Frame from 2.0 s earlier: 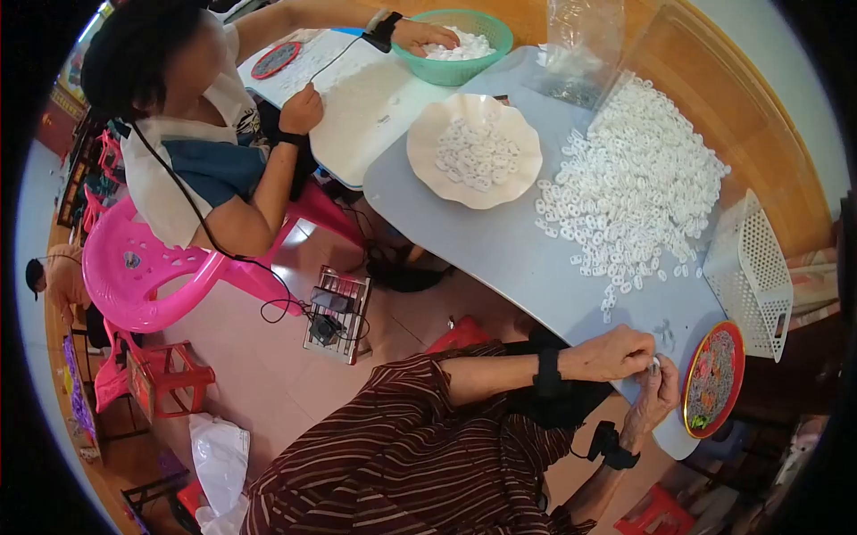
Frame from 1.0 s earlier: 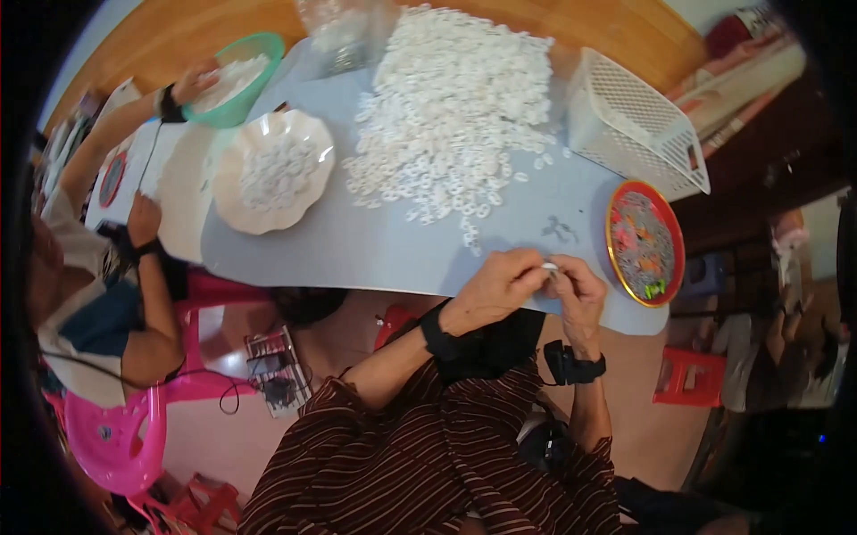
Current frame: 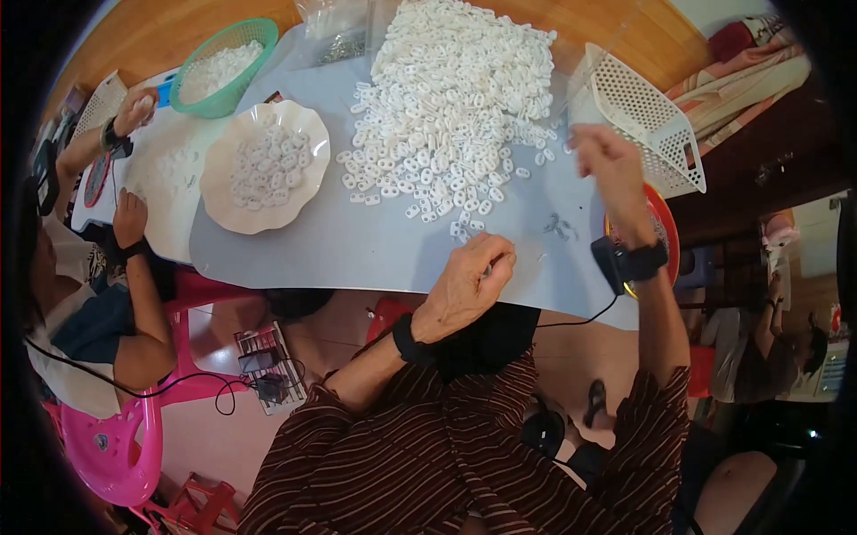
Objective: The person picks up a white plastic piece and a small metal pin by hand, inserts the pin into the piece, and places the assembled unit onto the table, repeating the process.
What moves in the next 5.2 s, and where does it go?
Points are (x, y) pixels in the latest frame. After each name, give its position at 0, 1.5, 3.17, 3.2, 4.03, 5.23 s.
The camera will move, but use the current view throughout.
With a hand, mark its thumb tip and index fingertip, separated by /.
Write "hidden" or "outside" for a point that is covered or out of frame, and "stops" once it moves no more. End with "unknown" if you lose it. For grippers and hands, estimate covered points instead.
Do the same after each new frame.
left hand: (505, 263)/(506, 262) (521, 269)/(511, 267) (503, 270)/(502, 270) (501, 270)/(501, 270) (184, 271)/(205, 249) (232, 278)/(260, 275)
right hand: (580, 141)/(570, 134) (486, 188)/(484, 178) (461, 198)/(448, 180) (458, 199)/(446, 181) (315, 158)/(300, 178) (348, 179)/(332, 202)

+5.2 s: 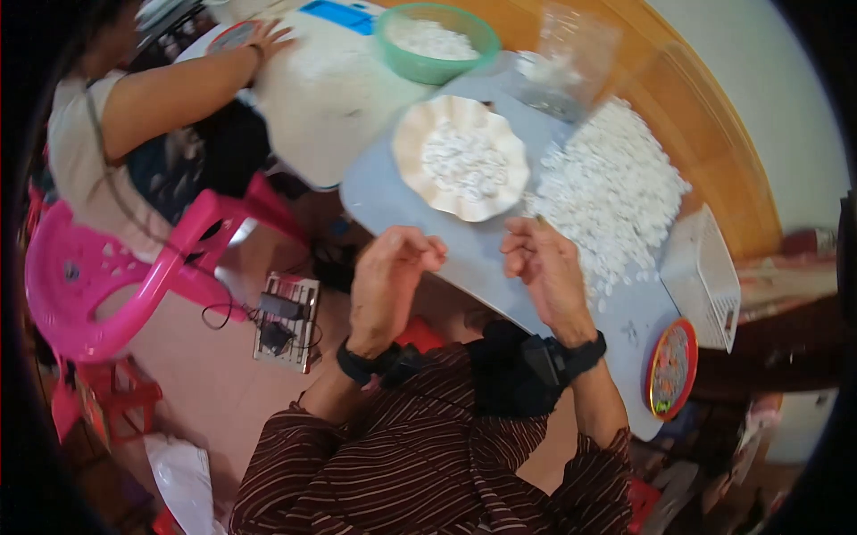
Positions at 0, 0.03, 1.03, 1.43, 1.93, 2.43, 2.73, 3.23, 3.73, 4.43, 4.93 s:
left hand: (397, 233)/(427, 248) (397, 234)/(425, 250) (424, 248)/(448, 262) (424, 248)/(446, 263) (443, 257)/(464, 274) (526, 318)/(526, 336) (547, 330)/(543, 343) (525, 378)/(526, 376) (521, 351)/(517, 359) (512, 361)/(509, 364) (517, 365)/(517, 367)
right hand: (545, 221)/(513, 227) (540, 221)/(508, 228) (507, 299)/(487, 309) (509, 291)/(486, 299) (550, 270)/(521, 270) (607, 280)/(588, 268) (600, 307)/(582, 300) (539, 324)/(543, 317) (526, 302)/(525, 288) (535, 270)/(540, 256) (529, 281)/(533, 268)

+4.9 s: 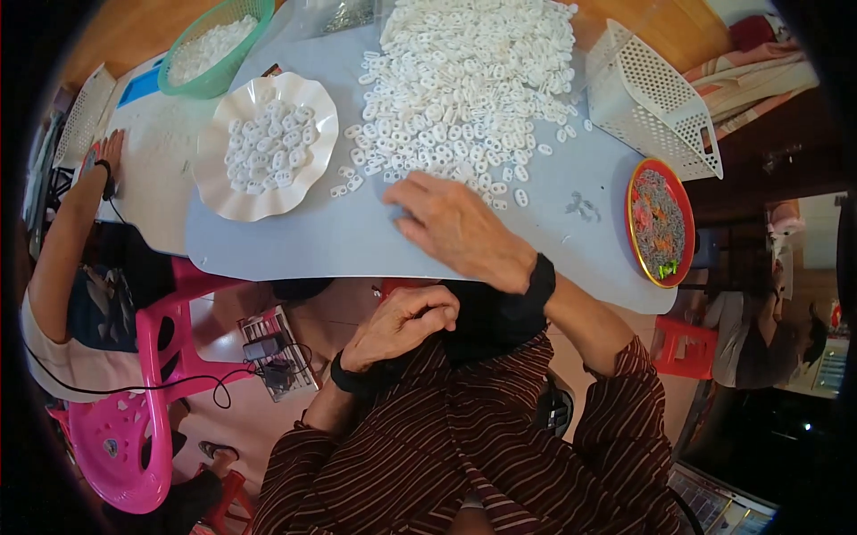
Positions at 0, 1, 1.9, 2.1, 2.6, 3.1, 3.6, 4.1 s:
left hand: (450, 313)/(455, 313) (469, 311)/(470, 313) (494, 311)/(496, 314) (503, 288)/(506, 294) (504, 272)/(507, 281) (494, 256)/(497, 258) (502, 247)/(501, 247) (514, 266)/(515, 264)
right hand: (407, 220)/(402, 204) (485, 142)/(485, 139) (528, 184)/(524, 172) (524, 200)/(519, 179) (529, 178)/(523, 159) (535, 199)/(529, 183) (543, 179)/(539, 167) (525, 171)/(518, 156)

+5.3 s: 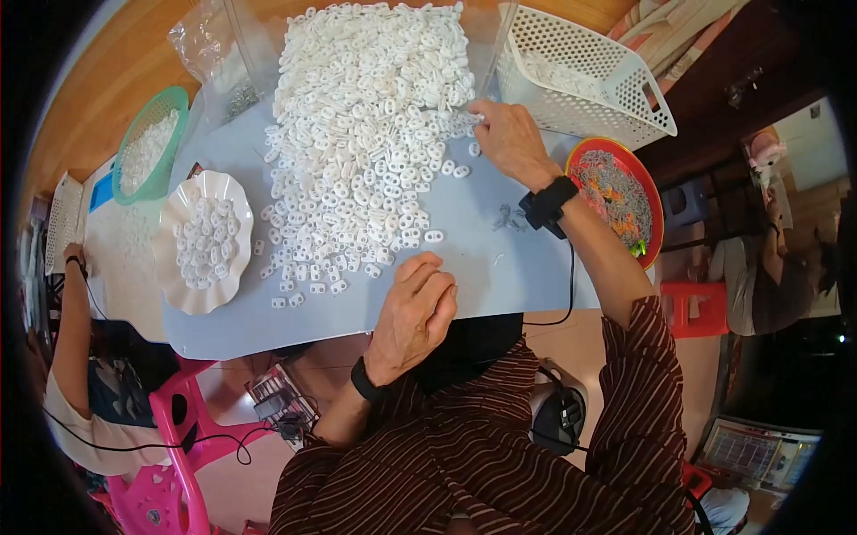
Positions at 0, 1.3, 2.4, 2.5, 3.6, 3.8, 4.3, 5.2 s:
left hand: (448, 292)/(450, 285) (449, 293)/(451, 284) (438, 301)/(443, 295) (435, 298)/(441, 293) (400, 252)/(404, 230) (400, 253)/(405, 231) (404, 251)/(408, 234) (465, 269)/(473, 271)
right hand: (479, 125)/(474, 112) (451, 185)/(444, 181) (448, 294)/(444, 277) (449, 295)/(444, 281) (459, 273)/(468, 272) (458, 273)/(467, 272) (459, 271)/(466, 272) (480, 256)/(476, 258)

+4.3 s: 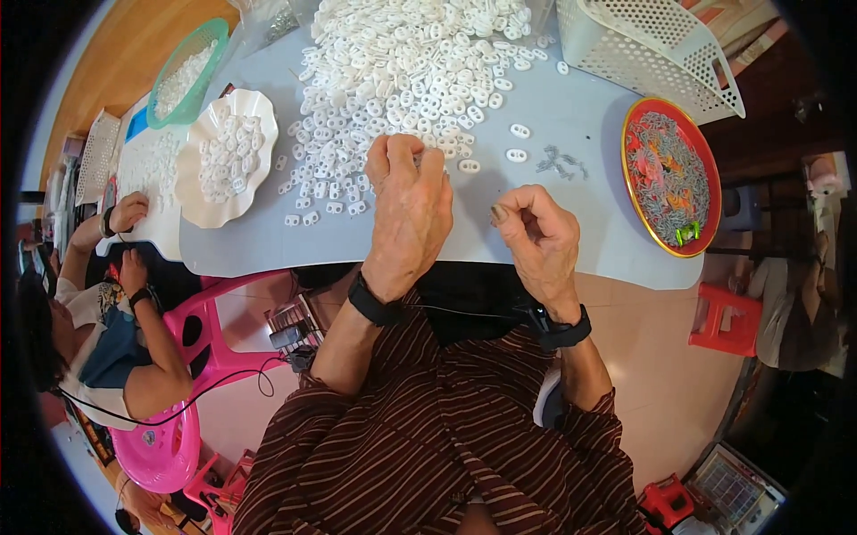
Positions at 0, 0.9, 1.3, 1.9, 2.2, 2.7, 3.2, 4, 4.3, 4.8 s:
white oval plastic piece: hidden (502, 207) (505, 208) (500, 208) (502, 208) (504, 204) (505, 208) (503, 206) (505, 205) (578, 188)
left hand: (436, 182)/(442, 163) (499, 208)/(508, 212) (499, 207)/(508, 212) (495, 207)/(502, 213) (496, 209)/(503, 215) (499, 208)/(505, 211) (502, 216)/(506, 215) (501, 214)/(506, 214) (497, 211)/(505, 209) (506, 190)/(515, 172)
right hand: (493, 211)/(501, 213) (518, 197)/(514, 199) (522, 193)/(516, 197) (515, 196)/(510, 203) (518, 194)/(513, 202) (513, 195)/(513, 205) (513, 194)/(515, 206) (514, 200)/(512, 205) (515, 203)/(515, 206) (579, 190)/(575, 179)

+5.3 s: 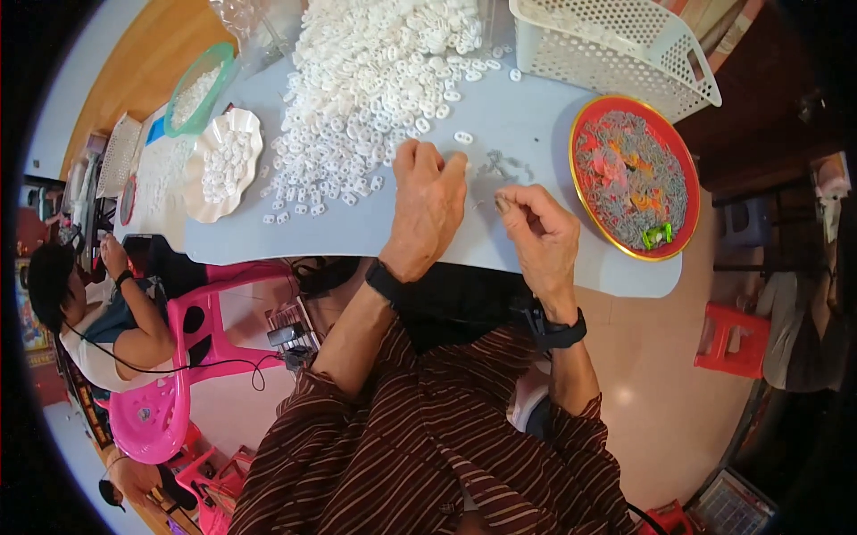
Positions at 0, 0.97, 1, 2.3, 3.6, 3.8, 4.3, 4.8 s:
white oval plastic piece: (516, 198) (500, 215) (502, 215) (499, 204) (499, 209) stops
white oval two-hole plastic cover: (470, 169) (490, 189) (490, 189) (501, 200) (499, 203) (496, 200) (489, 191) (489, 193)
left hand: (451, 178)/(459, 160) (479, 190)/(495, 200) (480, 190)/(493, 198) (484, 209)/(495, 186) (488, 201)/(489, 209) (487, 203)/(493, 224) (480, 196)/(486, 213) (477, 198)/(477, 211)

